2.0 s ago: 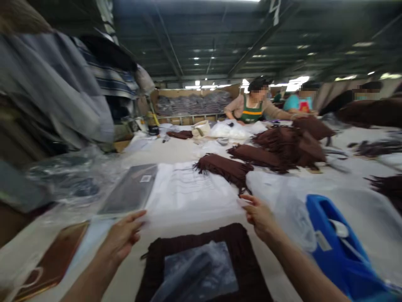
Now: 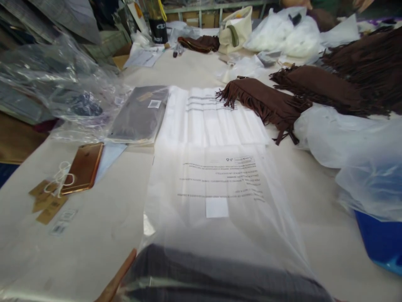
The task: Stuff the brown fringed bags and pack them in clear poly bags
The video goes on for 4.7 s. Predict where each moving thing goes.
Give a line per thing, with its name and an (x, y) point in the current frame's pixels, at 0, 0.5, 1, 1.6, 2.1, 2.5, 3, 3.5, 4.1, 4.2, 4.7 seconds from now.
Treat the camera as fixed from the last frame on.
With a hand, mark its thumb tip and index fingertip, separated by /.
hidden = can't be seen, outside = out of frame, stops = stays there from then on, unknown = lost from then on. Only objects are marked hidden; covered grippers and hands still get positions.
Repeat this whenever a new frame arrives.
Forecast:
brown fringed bag: hidden hidden (218, 228) (220, 238) (222, 239) (223, 240) (214, 268) (222, 263) (218, 254) (216, 248) (221, 232)
clear poly bag: hidden hidden (221, 180) (221, 196) (220, 200) (219, 204) (208, 232) (216, 223) (214, 224) (210, 220) (220, 210)

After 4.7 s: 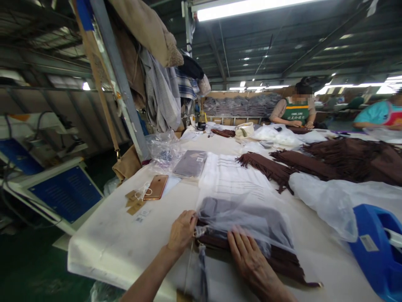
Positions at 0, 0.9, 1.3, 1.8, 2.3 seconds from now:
brown fringed bag: (246, 235) (234, 207) (238, 206) (233, 202) (233, 202)
clear poly bag: (245, 216) (230, 199) (232, 204) (229, 202) (229, 202)
left hand: (193, 216)/(197, 217) (196, 223)/(199, 223) (230, 249)/(240, 243) (282, 240)/(283, 239) (276, 241)/(278, 234)
right hand: (242, 253)/(228, 235) (225, 217)/(222, 204) (245, 240)/(234, 228) (285, 224)/(278, 211) (281, 220)/(276, 217)

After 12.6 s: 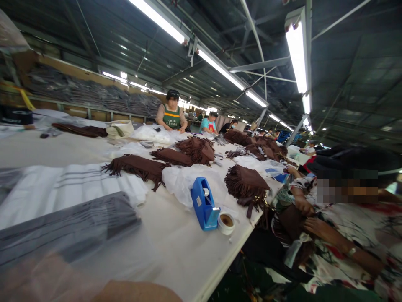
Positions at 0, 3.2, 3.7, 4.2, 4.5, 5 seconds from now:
clear poly bag: hidden (83, 275) (76, 286) (82, 287) (77, 283) (80, 281)

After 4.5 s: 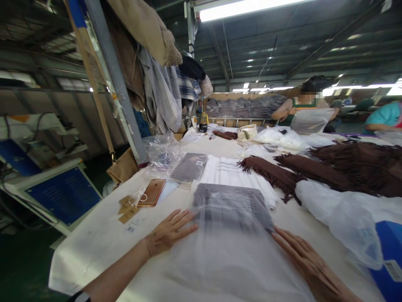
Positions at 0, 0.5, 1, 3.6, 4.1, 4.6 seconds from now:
brown fringed bag: (232, 210) (232, 214) (228, 245) hidden (218, 237) (225, 244)
clear poly bag: (231, 239) (232, 239) (231, 255) hidden (218, 243) (223, 248)
left hand: (178, 228)/(197, 228) (183, 247)/(192, 236) (176, 239)/(176, 252) unknown
right hand: (290, 254)/(272, 237) (290, 256)/(276, 255) unknown

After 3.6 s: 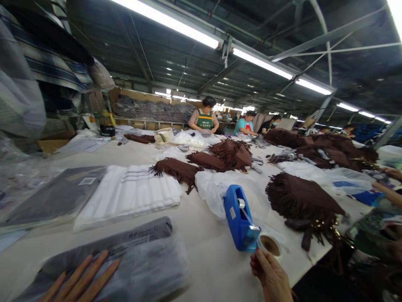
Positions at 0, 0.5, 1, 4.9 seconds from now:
brown fringed bag: hidden (106, 276) (117, 277) (118, 274)
clear poly bag: hidden (106, 283) (114, 285) (116, 282)
right hand: (258, 248)/(254, 252) (250, 258)/(251, 261) (215, 284)/(214, 286) unknown

